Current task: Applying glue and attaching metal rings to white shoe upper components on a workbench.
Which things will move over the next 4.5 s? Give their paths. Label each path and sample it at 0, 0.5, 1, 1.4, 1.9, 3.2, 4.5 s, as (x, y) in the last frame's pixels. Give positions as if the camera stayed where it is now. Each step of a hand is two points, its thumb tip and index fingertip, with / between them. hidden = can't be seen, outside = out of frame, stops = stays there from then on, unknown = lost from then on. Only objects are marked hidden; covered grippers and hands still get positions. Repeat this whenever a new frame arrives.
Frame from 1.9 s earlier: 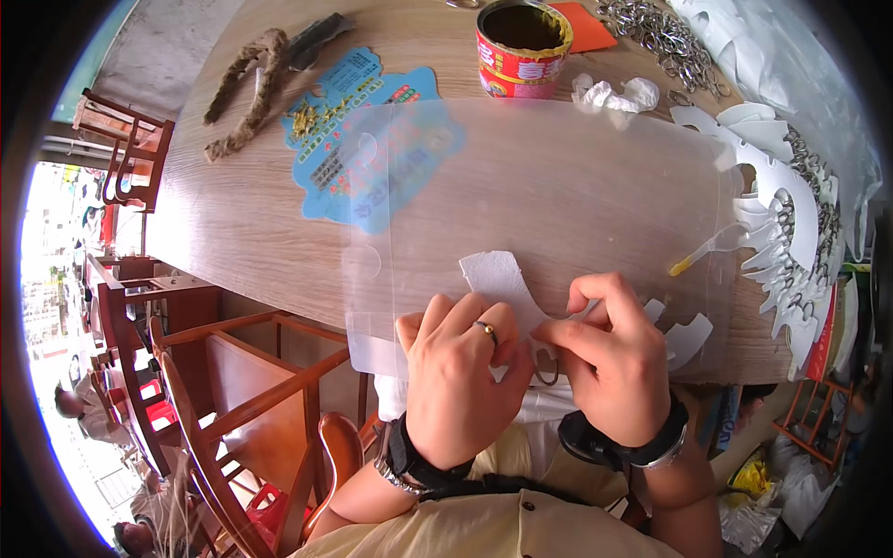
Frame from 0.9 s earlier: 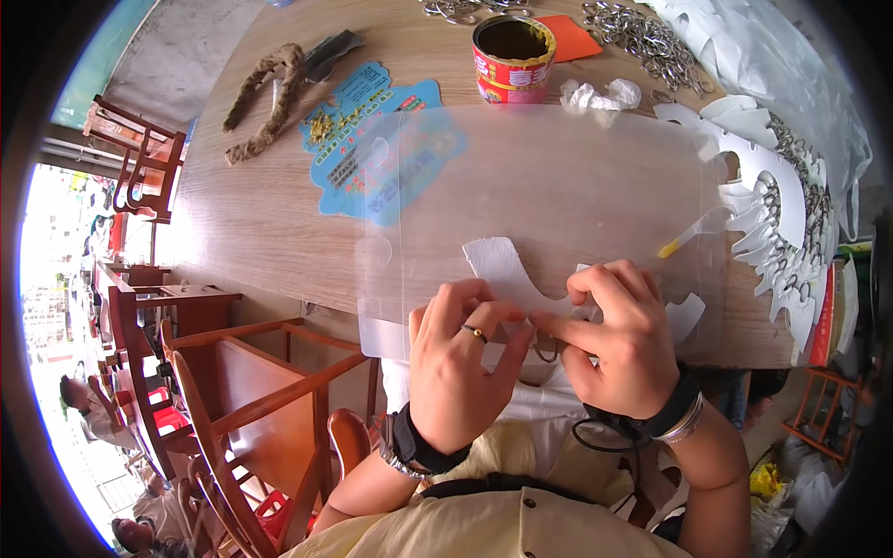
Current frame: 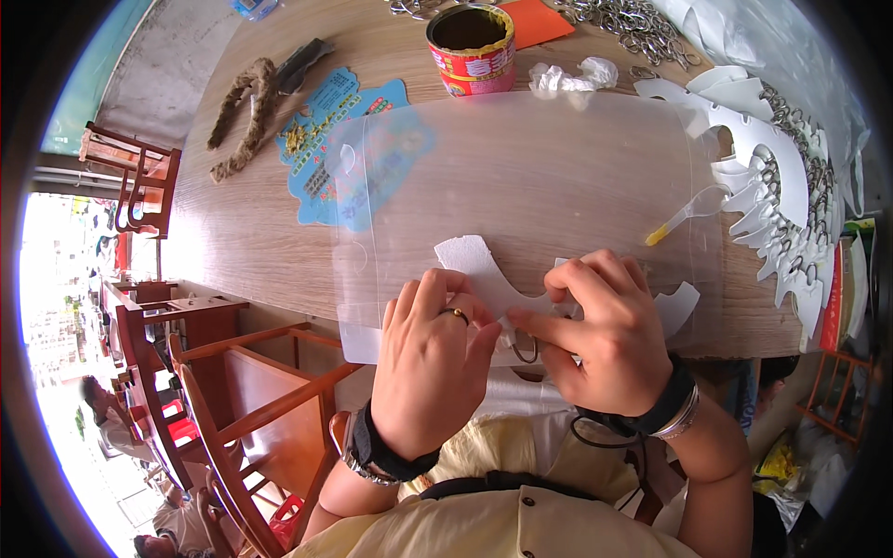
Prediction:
white shoe upper piece with metal rings: (544, 304) (545, 304) (560, 305) (537, 305) (526, 304) (555, 304) (557, 295)
left hand: (486, 331)/(477, 322) (490, 326)/(476, 329) (485, 323)/(460, 286) (491, 326)/(463, 287) (489, 331)/(466, 290) (488, 337)/(497, 327) (542, 324)/(539, 315)
right hand: (551, 338)/(526, 323) (543, 338)/(532, 324) (525, 354)/(527, 336) (574, 346)/(542, 326) (551, 345)/(537, 326) (582, 361)/(551, 330) (581, 313)/(579, 305)

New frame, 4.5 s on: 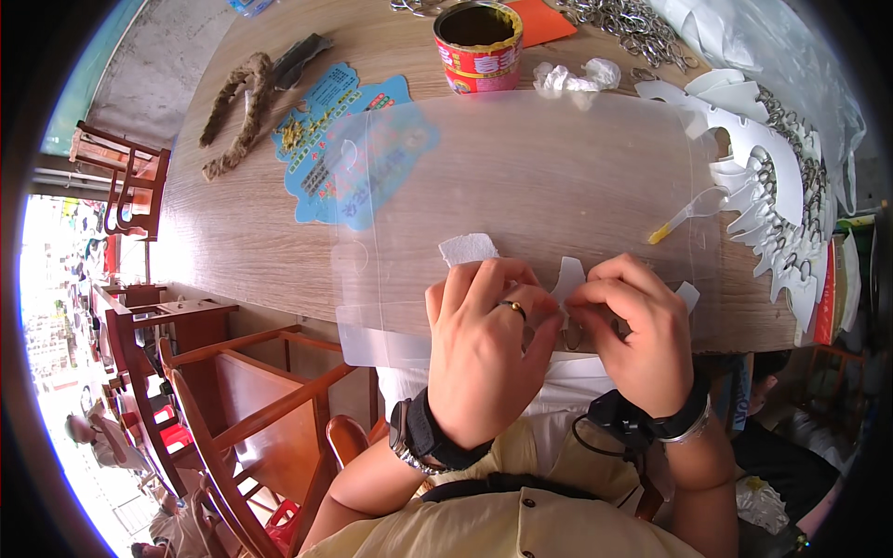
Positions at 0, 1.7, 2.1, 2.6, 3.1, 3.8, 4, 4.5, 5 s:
white shoe upper piece with metal rings: (562, 293) (571, 300) (568, 298) (585, 309) (576, 303) (675, 408) (633, 488) (557, 498) outside
left hand: (547, 322)/(545, 313) (498, 315)/(524, 276) (507, 296)/(521, 266) (480, 297)/(481, 253) (525, 355)/(514, 287) (294, 381)/(333, 300) (490, 518)/(467, 434) (532, 552)/(547, 520) outside
right hand: (586, 311)/(584, 303) (563, 358)/(564, 325) (607, 357)/(583, 313) (686, 341)/(695, 303) (633, 351)/(648, 321) (747, 441)/(740, 427) (666, 514)/(697, 475) outside/(540, 542) outside

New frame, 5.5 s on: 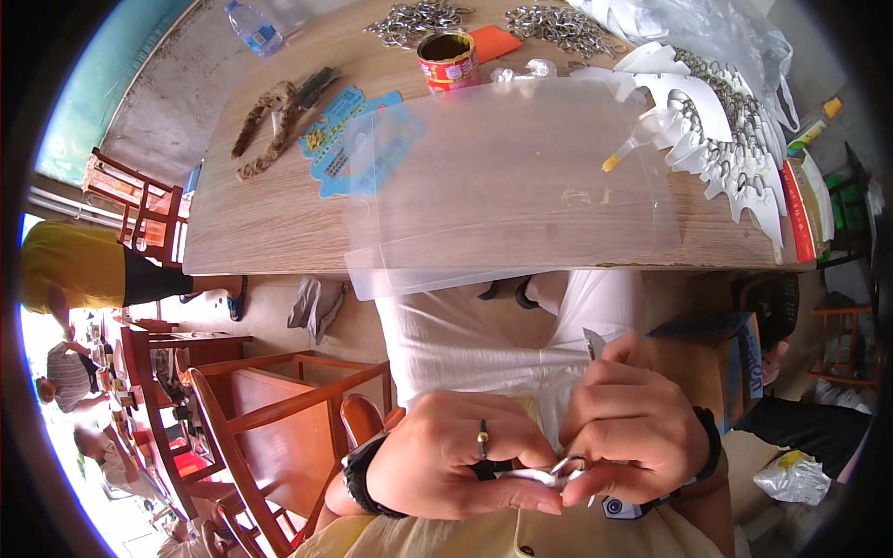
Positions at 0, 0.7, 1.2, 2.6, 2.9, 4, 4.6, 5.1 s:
white shoe upper piece with metal rings: (555, 478) (561, 482) (560, 457) (539, 450) (528, 441) (538, 457) (578, 435) (577, 398)
left hand: (552, 516)/(546, 476) (545, 493)/(543, 481) (516, 473)/(538, 396) (530, 470)/(545, 431) (553, 480)/(539, 439) (493, 500)/(514, 393) (556, 483)/(559, 411) (557, 455)/(546, 425)
right hand: (552, 515)/(583, 468) (609, 520)/(576, 440) (595, 484)/(617, 447) (550, 459)/(581, 435) (544, 457)/(572, 440) (594, 470)/(606, 426) (585, 443)/(597, 416) (578, 436)/(584, 369)

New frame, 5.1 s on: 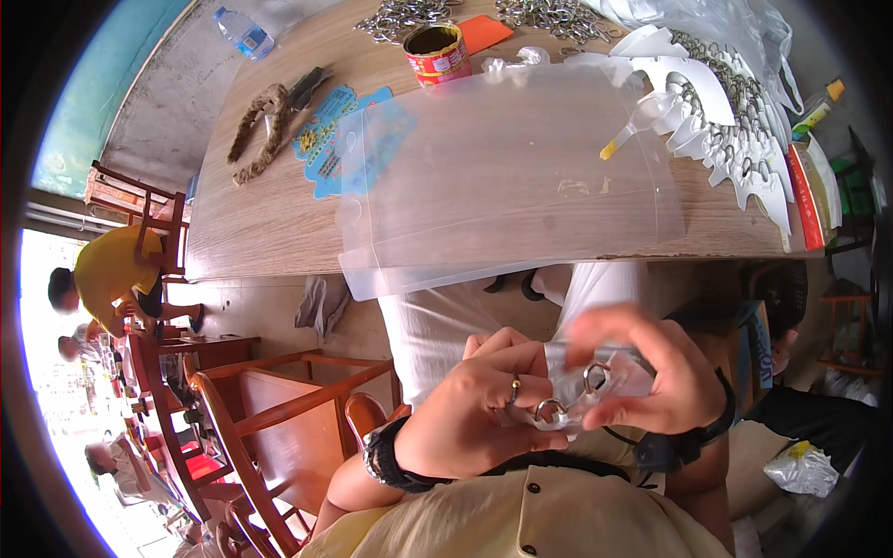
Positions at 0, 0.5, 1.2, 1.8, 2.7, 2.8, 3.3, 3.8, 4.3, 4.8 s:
white shoe upper piece with metal rings: (576, 398) (566, 434) (568, 442) (565, 410) (569, 424) (576, 418) (577, 421) (560, 403) (592, 351) (707, 295)
left hand: (557, 456)/(546, 425) (558, 467)/(551, 441) (546, 493)/(535, 464) (558, 448)/(554, 382) (562, 439)/(553, 411) (564, 436)/(552, 409) (574, 439)/(558, 408) (568, 418)/(545, 401) (580, 371)/(569, 346) (603, 310)/(622, 243)
right hand: (575, 440)/(583, 369) (572, 467)/(574, 431) (572, 450)/(560, 418) (568, 410)/(582, 392) (561, 384)/(580, 396) (577, 376)/(582, 394) (578, 367)/(575, 404) (570, 355)/(543, 399) (592, 367)/(604, 357) (744, 293)/(746, 277)

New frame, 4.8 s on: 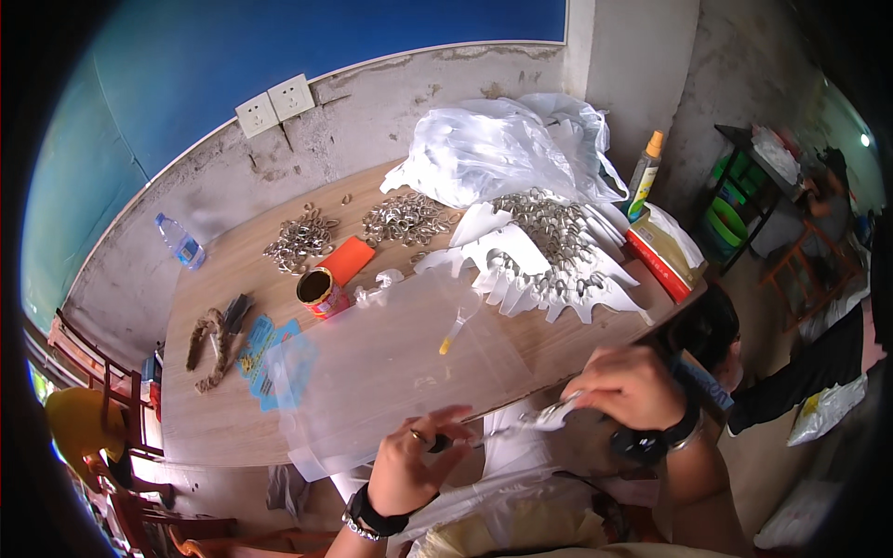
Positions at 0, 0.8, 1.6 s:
white shoe upper piece with metal rings: (537, 420) (590, 294) (568, 298)
plain white shoe upper piece: (504, 240) (504, 240) (507, 157)
left hand: (466, 454)/(461, 410) (456, 464)/(457, 446) (440, 435)/(412, 388)
right hand: (574, 403)/(573, 391) (613, 282)/(626, 253) (559, 159)/(562, 151)

